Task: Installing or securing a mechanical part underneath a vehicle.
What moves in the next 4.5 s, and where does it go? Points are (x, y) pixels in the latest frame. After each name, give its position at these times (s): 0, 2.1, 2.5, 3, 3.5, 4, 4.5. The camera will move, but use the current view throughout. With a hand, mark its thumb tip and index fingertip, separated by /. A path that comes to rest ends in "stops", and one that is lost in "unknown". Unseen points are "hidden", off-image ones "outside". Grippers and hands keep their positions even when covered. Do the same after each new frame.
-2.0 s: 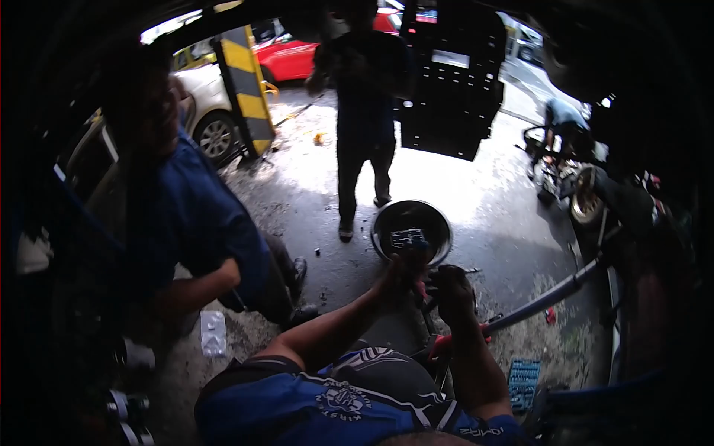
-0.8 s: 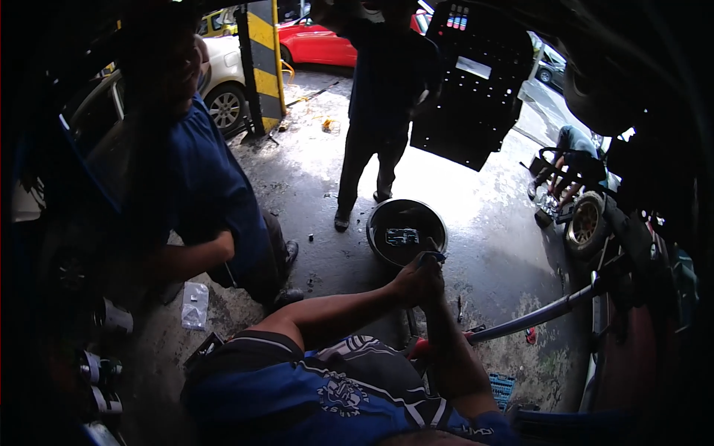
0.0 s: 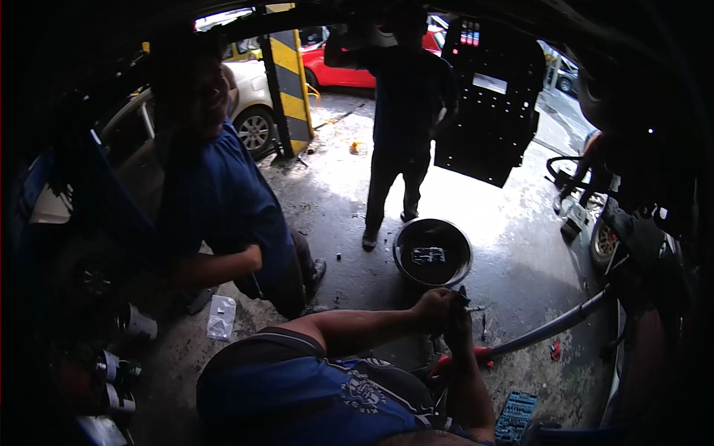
ratchet wrench with black grip and extension: (462, 303) (491, 243) (562, 184) (577, 186) stops
left hand: (449, 290)/(450, 295) (495, 197)/(505, 200) (577, 135)/(586, 138) (592, 131)/(600, 136) (590, 127)/(602, 133) (592, 130)/(602, 134) (591, 134)/(606, 140)
right hand: (437, 304)/(440, 291) (491, 263)/(505, 239) (629, 209)/(647, 175) unknown

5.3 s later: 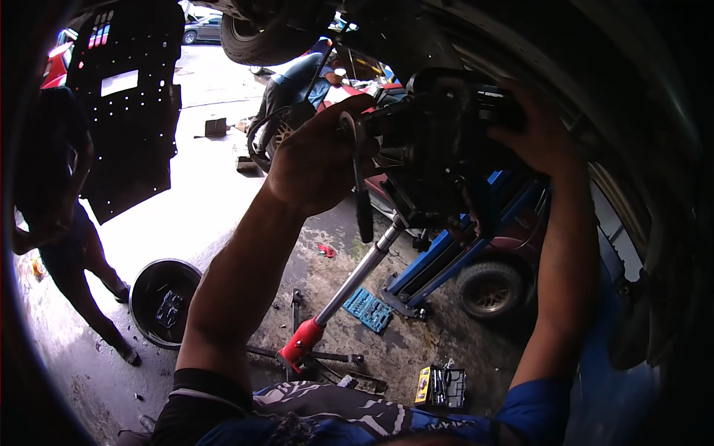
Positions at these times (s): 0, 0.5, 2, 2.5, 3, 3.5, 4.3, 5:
ratchet wrench with black grip and extension: (359, 183) (358, 183) (358, 183) (353, 180) (358, 178) (351, 179) (349, 183) (342, 170)
black motor and gear housing assembly: (440, 127) (441, 126) hidden (435, 125) (436, 124) (434, 122) (432, 123) (426, 121)
left hand: (343, 137)/(371, 96) (347, 132)/(372, 103) (342, 139)/(368, 109) (336, 133)/(365, 103) (353, 112)/(374, 101) (376, 112)/(370, 124) (379, 130)/(377, 123) (359, 118)/(354, 107)

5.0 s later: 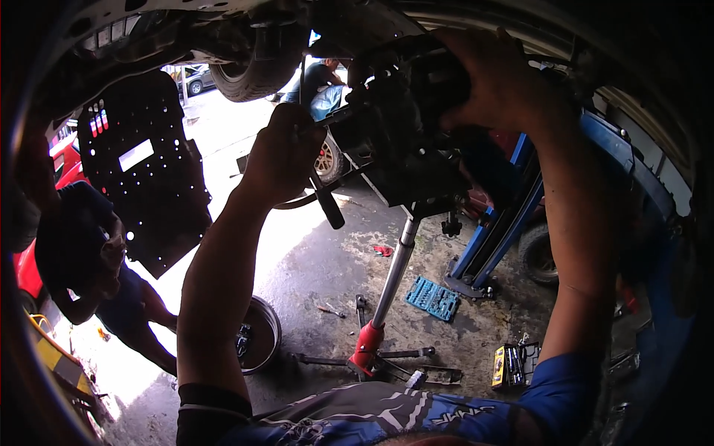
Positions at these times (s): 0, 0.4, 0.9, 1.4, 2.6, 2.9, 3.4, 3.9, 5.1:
ratchet wrench with black grip and extension: (319, 186) (277, 182) (322, 191) (318, 194) (285, 174) (316, 202) (323, 195) (286, 207) hidden
black motor and gear housing assembly: (399, 106) (397, 106) (401, 106) (403, 105) (417, 109) (416, 108) (415, 108) (418, 111) (417, 99)
left hand: (318, 132)/(312, 122) (286, 104)/(311, 121) (316, 129)/(317, 127) (317, 124)/(322, 126) (309, 114)/(332, 138) (323, 133)/(328, 133) (325, 127)/(322, 124) (290, 125)/(300, 137) (361, 126)/(348, 95)
right hand: (448, 107)/(429, 24) (445, 110)/(427, 26) (449, 112)/(431, 29) (460, 114)/(452, 35) (481, 100)/(454, 92) (479, 104)/(449, 90) (478, 103)/(451, 90) (484, 107)/(456, 97) (485, 153)/(484, 128)

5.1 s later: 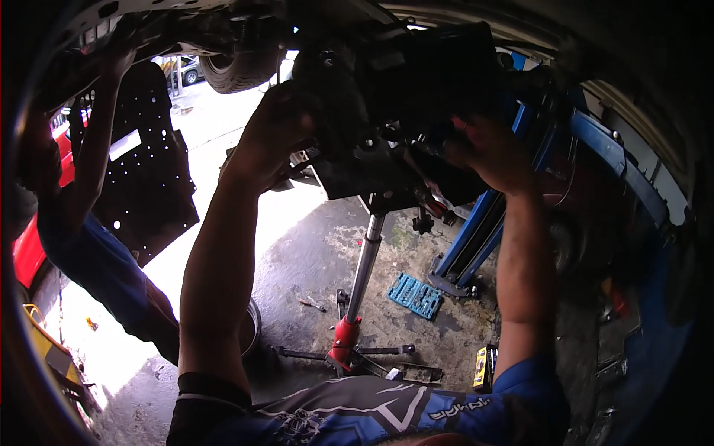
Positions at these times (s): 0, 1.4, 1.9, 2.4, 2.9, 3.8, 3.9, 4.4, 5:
black motor and gear housing assembly: (374, 89) (379, 100) (366, 96) (357, 99) (350, 94) (357, 109) (356, 105) (361, 108) (347, 99)
left hand: (311, 117)/(306, 87) (330, 149)/(319, 110) (326, 151)/(314, 110) (328, 157)/(314, 113) (324, 148)/(310, 110) (318, 131)/(318, 97) (320, 130)/(320, 97) (300, 110)/(318, 80) (229, 67)/(274, 43)
right hand: (449, 146)/(451, 120) (433, 135)/(444, 130) (430, 99)/(439, 37) (423, 97)/(446, 53) (407, 98)/(438, 51) (390, 97)/(458, 61) (391, 93)/(456, 57) (387, 96)/(433, 60) (390, 92)/(448, 63)

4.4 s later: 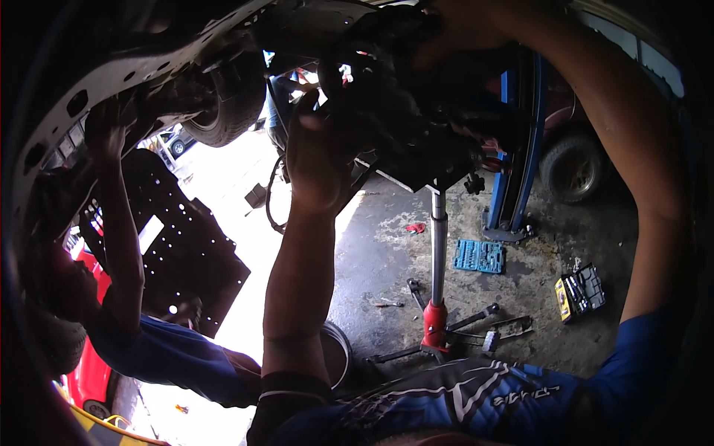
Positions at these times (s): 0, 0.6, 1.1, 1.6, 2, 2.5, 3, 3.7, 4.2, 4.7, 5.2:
black motor and gear housing assembly: (396, 98) (379, 95) (382, 90) (388, 91) (386, 83) (381, 75) (379, 80) (377, 79) (393, 83) (388, 76) (388, 76)
left hand: (339, 123)/(336, 88) (241, 110)/(272, 70) (247, 96)/(279, 69) (420, 160)/(421, 156) (421, 152)/(419, 151) (449, 143)/(431, 150) (435, 153)/(416, 156) (411, 141)/(395, 144) (355, 137)/(361, 122) (338, 100)/(343, 88) (331, 97)/(340, 84)
right hand: (421, 78)/(435, 30) (420, 73)/(447, 28) (419, 71)/(439, 29) (404, 63)/(444, 24) (404, 62)/(447, 24) (412, 60)/(443, 17) (409, 62)/(441, 21) (399, 51)/(417, 12) (405, 47)/(429, 6) (442, 53)/(437, 17) (441, 64)/(440, 16)

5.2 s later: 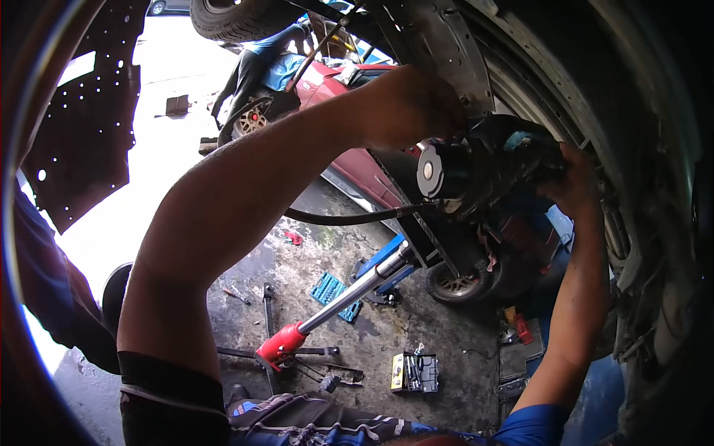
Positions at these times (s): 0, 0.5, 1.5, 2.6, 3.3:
black motor and gear housing assembly: (491, 164) (491, 174) (495, 178) (495, 183) (495, 185)
left hand: (449, 135)/(462, 132) (460, 145)/(470, 142) (466, 149)/(477, 136) (473, 154)/(481, 144) (478, 147)/(478, 135)
right hand: (526, 193)/(544, 158) (535, 204)/(559, 130) (544, 168)/(561, 141) (565, 181)/(567, 148) (553, 174)/(566, 149)

